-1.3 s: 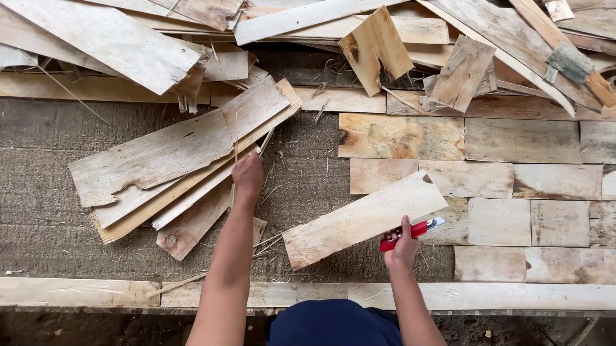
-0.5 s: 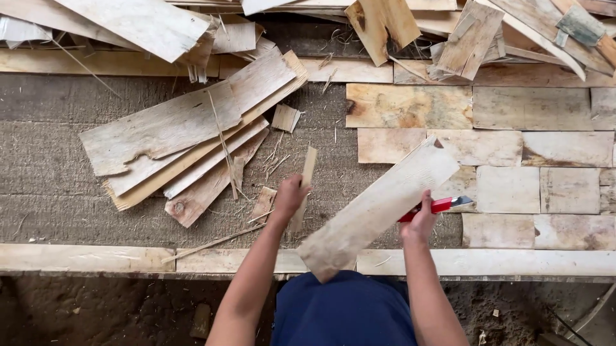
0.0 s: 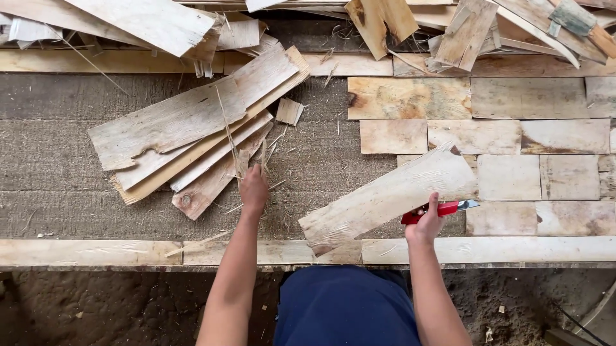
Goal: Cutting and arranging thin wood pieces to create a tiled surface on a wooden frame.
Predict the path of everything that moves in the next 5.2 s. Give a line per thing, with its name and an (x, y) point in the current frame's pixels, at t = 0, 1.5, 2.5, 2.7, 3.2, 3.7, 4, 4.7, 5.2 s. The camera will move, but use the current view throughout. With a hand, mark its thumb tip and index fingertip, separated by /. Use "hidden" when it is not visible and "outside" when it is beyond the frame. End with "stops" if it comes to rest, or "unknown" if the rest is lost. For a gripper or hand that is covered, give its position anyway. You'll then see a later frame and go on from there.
pale veneer sheet with notched end: (389, 202) (365, 193) (369, 186) (370, 185) (372, 181) (370, 183) (367, 184) (347, 181) (341, 178)
red utility knife: (440, 210) (415, 199) (415, 190) (416, 189) (417, 184) (415, 184) (417, 187) (401, 203) (395, 206)
narrow wooden straightedge strip: (263, 169) (300, 148) (327, 142) (314, 136) (324, 116) (329, 139) (306, 137) (249, 163) (247, 167)
left hand: (265, 177)/(263, 173) (303, 151)/(303, 145) (329, 140)/(331, 136) (316, 133)/(316, 129) (327, 112)/(325, 106) (331, 135)/(329, 130) (310, 134)/(308, 129) (263, 170)/(257, 169) (266, 174)/(259, 173)
right hand: (435, 189)/(434, 204) (409, 181)/(408, 195) (409, 175)/(409, 187) (411, 174)/(411, 186) (410, 170)/(411, 180) (407, 170)/(408, 181) (410, 173)/(410, 183) (389, 190)/(392, 195) (382, 194)/(385, 198)

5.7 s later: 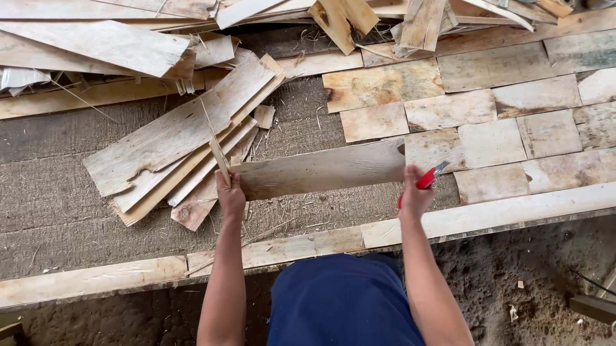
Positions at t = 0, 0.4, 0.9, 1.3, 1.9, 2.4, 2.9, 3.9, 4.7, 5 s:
pale veneer sheet with notched end: (320, 170) (319, 184) (314, 191) (313, 194) (296, 194) (296, 197) (297, 197) (300, 191) stops
red utility knife: (424, 183) (411, 170) (386, 178) (382, 180) (372, 192) (377, 197) (378, 196) (373, 188) (339, 192) (343, 193)
narrow wooden straightedge strip: (225, 173) (233, 171) (231, 170) (231, 173) (218, 197) (221, 204) (220, 209) (270, 186) (309, 173) (312, 173)
left hand: (235, 175)/(234, 174) (241, 174)/(239, 171) (239, 176)/(237, 171) (238, 180)/(235, 174) (227, 203)/(225, 199) (237, 210)/(229, 207) (236, 210)/(232, 209) (275, 182)/(269, 180) (313, 167)/(309, 164) (302, 176)/(307, 169)
right hand: (406, 167)/(411, 171) (389, 170)/(398, 165) (374, 179)/(379, 180) (372, 181)/(380, 183) (359, 201)/(369, 200) (362, 200)/(368, 196) (365, 199)/(370, 196) (359, 189)/(360, 187) (321, 201)/(324, 197) (325, 200)/(328, 196)

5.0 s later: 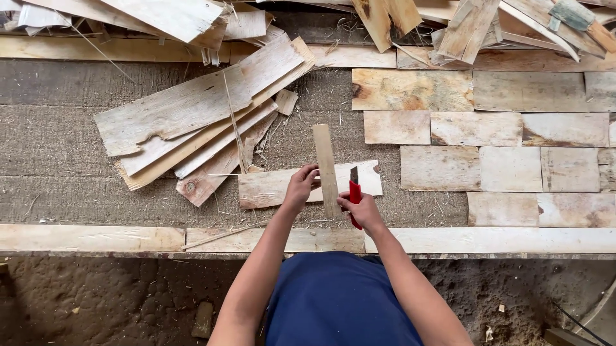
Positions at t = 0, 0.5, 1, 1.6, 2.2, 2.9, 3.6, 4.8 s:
red utility knife: (355, 196) (351, 201) (348, 198) (351, 202) (348, 204) (349, 203) (347, 201) (377, 217)
narrow wooden straightedge strip: (326, 170) (322, 178) (321, 173) (327, 182) stops
left hand: (315, 170)/(321, 164) (325, 190)/(323, 182) (332, 180)/(324, 182) (323, 184)/(319, 175) (323, 188)/(317, 172) (329, 195)/(326, 172) stops
right hand: (336, 200)/(339, 196) (333, 207)/(335, 203) (330, 208)/(335, 201) (335, 207)/(339, 204) (334, 211)/(336, 207) (336, 210)/(337, 208) (337, 212)/(339, 210) (371, 207)/(368, 211)

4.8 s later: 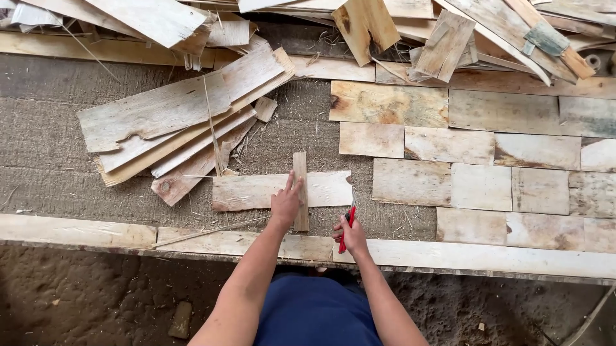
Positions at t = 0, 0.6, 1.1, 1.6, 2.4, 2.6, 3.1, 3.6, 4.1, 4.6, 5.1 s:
red utility knife: (348, 226) (326, 221) (320, 222) (320, 219) (319, 218) (323, 212) (311, 187) (309, 186) (307, 186) (307, 191) (310, 214)
right hand: (342, 216)/(340, 220) (313, 227)/(317, 224) (309, 226)/(311, 225) (309, 227)/(311, 225) (308, 227)/(309, 228) (311, 219)/(312, 223) (304, 195)/(308, 197) (299, 194)/(305, 198) (297, 192)/(306, 196) (298, 201)/(308, 203) (304, 222)/(313, 225)

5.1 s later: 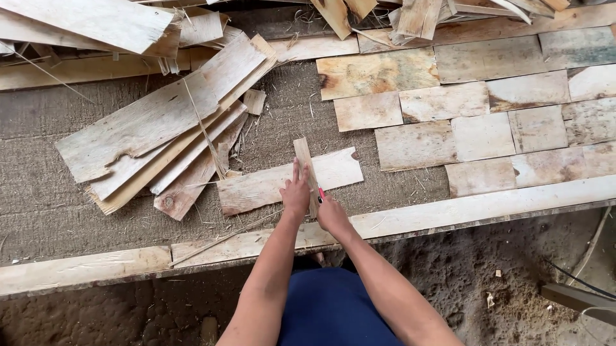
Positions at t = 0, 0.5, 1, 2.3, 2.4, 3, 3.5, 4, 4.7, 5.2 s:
red utility knife: (321, 196) (329, 198) (321, 168) (321, 191) (323, 197) (325, 194) (316, 166) (314, 166) (323, 194) (326, 203)
right hand: (318, 206)/(327, 207) (324, 202)/(331, 211) (315, 173)/(324, 177) (316, 195)/(324, 201) (318, 202)/(328, 207) (320, 201)/(327, 209) (308, 173)/(316, 180) (303, 178)/(313, 184) (317, 199)/(326, 205) (321, 208)/(329, 213)

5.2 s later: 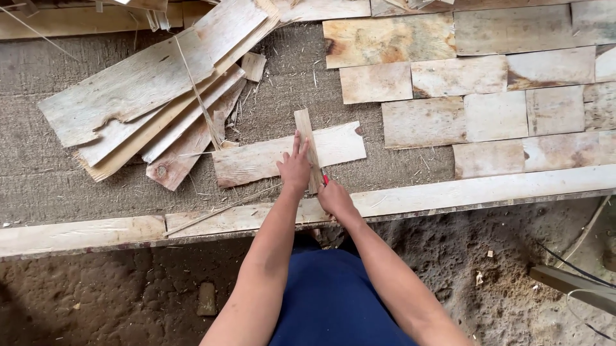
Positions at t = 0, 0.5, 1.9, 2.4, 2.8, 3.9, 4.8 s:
red utility knife: (325, 181) (324, 146) (325, 177) (326, 167) (321, 143) (316, 141) (320, 165)
right hand: (320, 185)/(329, 191) (322, 147)/(328, 155) (318, 182)/(328, 187) (318, 174)/(327, 181) (314, 150)/(323, 155) (305, 148)/(316, 155) (313, 171)/(323, 176)

